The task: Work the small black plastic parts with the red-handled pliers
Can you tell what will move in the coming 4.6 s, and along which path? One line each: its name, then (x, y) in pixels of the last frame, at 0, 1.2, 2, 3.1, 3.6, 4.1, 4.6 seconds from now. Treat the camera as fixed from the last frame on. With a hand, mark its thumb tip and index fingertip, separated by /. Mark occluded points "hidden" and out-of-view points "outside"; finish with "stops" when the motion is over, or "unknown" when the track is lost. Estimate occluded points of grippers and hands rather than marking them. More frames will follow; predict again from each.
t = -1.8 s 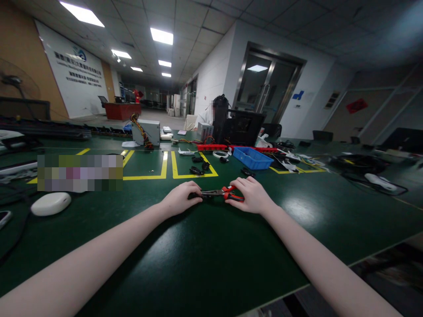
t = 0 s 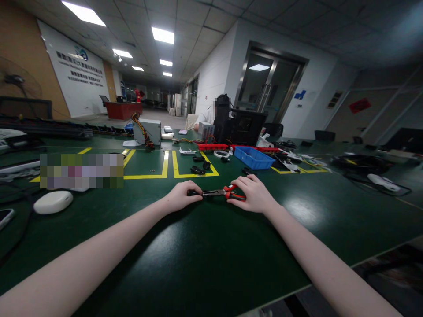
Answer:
right hand: (228, 200)/(231, 186) (227, 200)/(230, 187) (226, 201)/(229, 190) (226, 202)/(226, 186) (233, 195)/(230, 180) (234, 188)/(235, 175) (227, 195)/(231, 183)

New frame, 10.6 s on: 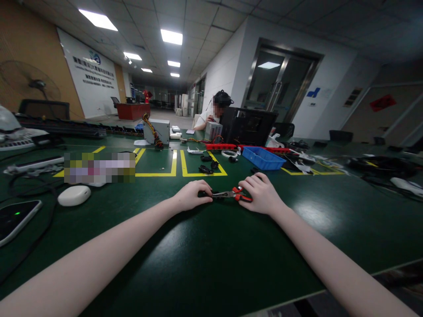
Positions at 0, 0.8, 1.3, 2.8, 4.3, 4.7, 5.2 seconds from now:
left hand: (212, 199)/(212, 198) (211, 199)/(212, 198) (212, 199)/(211, 199) (211, 200)/(211, 199) (219, 208)/(202, 199) (219, 212)/(209, 193) (216, 207)/(216, 194)
right hand: (240, 197)/(238, 187) (239, 198)/(238, 188) (239, 200)/(239, 190) (233, 203)/(235, 187) stops

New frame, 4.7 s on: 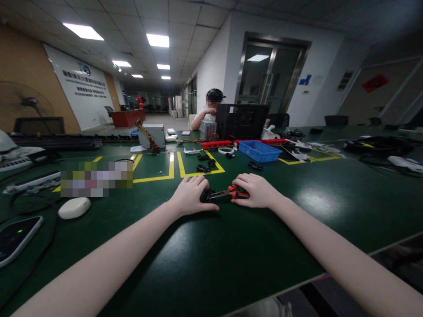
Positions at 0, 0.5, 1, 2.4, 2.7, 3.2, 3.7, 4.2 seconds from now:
left hand: (218, 209)/(207, 191) (214, 204)/(214, 191) (214, 205)/(217, 190) (214, 200)/(217, 188) (214, 202)/(218, 189) (212, 198)/(216, 185) (211, 196)/(216, 184) (211, 194)/(215, 181)

